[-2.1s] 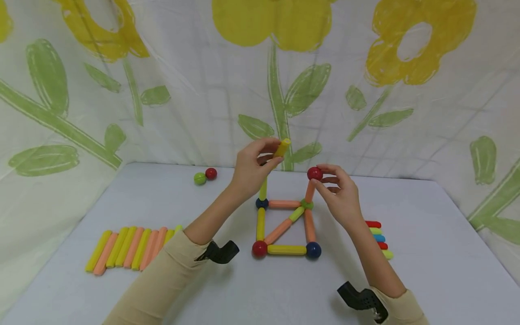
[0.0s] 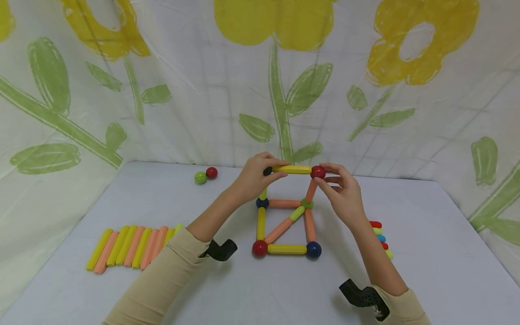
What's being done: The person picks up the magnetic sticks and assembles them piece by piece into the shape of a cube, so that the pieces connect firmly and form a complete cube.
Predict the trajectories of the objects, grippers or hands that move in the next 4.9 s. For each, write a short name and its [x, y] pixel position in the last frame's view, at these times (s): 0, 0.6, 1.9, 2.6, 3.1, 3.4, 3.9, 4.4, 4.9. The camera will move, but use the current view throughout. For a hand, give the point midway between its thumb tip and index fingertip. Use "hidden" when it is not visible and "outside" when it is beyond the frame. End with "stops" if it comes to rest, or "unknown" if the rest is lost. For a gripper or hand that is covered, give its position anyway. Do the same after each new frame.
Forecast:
long lime-green magnetic stick: [179, 227] [179, 227] [179, 227] [193, 253] [195, 251] [195, 244] [198, 236] [218, 228] [239, 217]
short red magnetic stick: [375, 224] [375, 224] [375, 224] [370, 225] [370, 224] [370, 223] [369, 219] [358, 211] [337, 207]
long yellow magnetic stick: [169, 237] [169, 237] [169, 237] [181, 252] [176, 248] stops
left hand: [285, 171] [285, 171] [179, 226] [200, 246] [203, 246] [204, 237] [206, 229] [224, 223] [246, 213]
right hand: [315, 172] [316, 172] [360, 203] [358, 221] [357, 223] [361, 220] [361, 217] [348, 209] [327, 205]

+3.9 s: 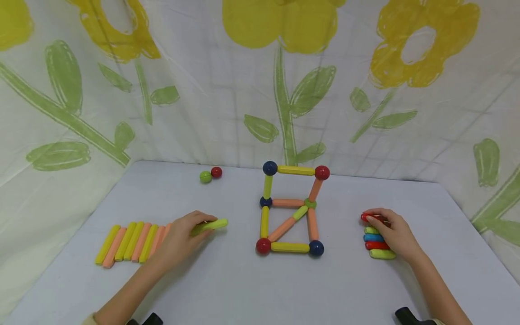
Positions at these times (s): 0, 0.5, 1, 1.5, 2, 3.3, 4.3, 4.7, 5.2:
long lime-green magnetic stick: [209, 227] [227, 219] [248, 209] [263, 206] [271, 209] [276, 211] [284, 200] stops
short red magnetic stick: [371, 218] [361, 209] [340, 205] [321, 199] [306, 204] [306, 198] [306, 183] stops
left hand: [211, 227] [229, 220] [250, 211] [266, 207] [273, 212] [280, 212] [284, 204] [280, 203] [265, 201]
right hand: [364, 216] [351, 209] [330, 204] [310, 200] [295, 205] [307, 196] [322, 170] [314, 171] [315, 172]

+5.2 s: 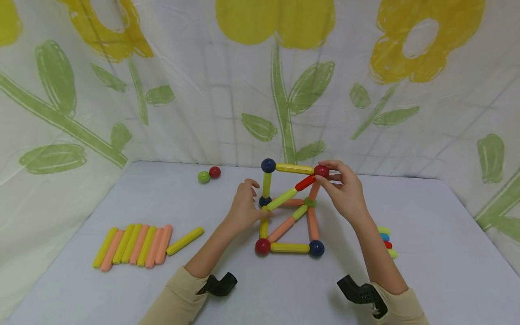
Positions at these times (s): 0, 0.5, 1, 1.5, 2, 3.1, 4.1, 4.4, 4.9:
long yellow magnetic stick: [185, 241] [185, 241] [185, 241] [185, 241] [185, 241] [185, 241] [185, 241] [188, 239] [211, 230]
left hand: [264, 201] [269, 200] [268, 198] [267, 197] [267, 197] [266, 197] [207, 224] [196, 234] [215, 226]
right hand: [314, 171] [314, 172] [314, 172] [315, 173] [314, 173] [314, 168] [303, 199] stops

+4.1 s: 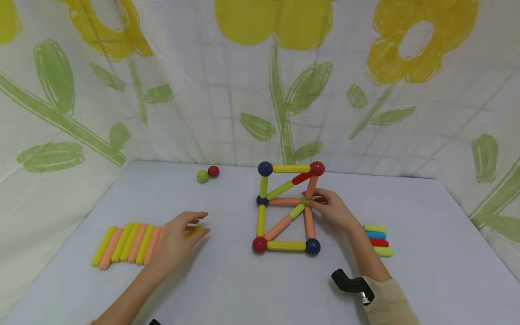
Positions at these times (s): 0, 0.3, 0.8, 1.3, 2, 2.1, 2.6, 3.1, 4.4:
long yellow magnetic stick: [192, 232] [187, 237] [210, 229] [244, 223] [261, 228] stops
left hand: [205, 223] [195, 233] [213, 225] [242, 219] [259, 223] [260, 223] [243, 197] [204, 171] [202, 177]

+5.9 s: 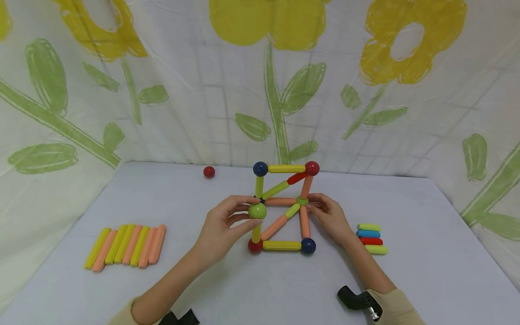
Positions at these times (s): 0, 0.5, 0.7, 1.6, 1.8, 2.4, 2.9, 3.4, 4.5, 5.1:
long peach magnetic stick: [157, 244] [157, 244] [161, 244] [172, 245] [184, 246] [196, 244] [228, 210] [247, 194] [260, 191] [260, 191]
left hand: [256, 213] [227, 218] [201, 223] [177, 238] [186, 242] [199, 234] [222, 202] [237, 187] [251, 185] [207, 208]

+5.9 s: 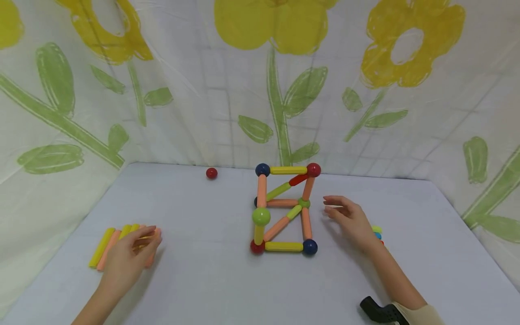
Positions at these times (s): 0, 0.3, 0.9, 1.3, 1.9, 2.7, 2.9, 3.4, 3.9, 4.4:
long peach magnetic stick: [153, 247] [155, 244] [169, 256] [177, 256] [214, 254] [257, 258] [264, 257] [266, 257] [267, 274] [258, 253]
short lime-green magnetic stick: [376, 229] [374, 229] [370, 228] [370, 225] [354, 220] [311, 233] [303, 239] [295, 243] [292, 242] [269, 217]
left hand: [156, 233] [159, 238] [178, 254] [184, 252] [222, 251] [266, 256] [272, 254] [274, 253] [277, 258] [260, 237]
right hand: [323, 203] [345, 206] [365, 225] [365, 225] [349, 220] [305, 234] [297, 239] [288, 243] [292, 235] [302, 236]

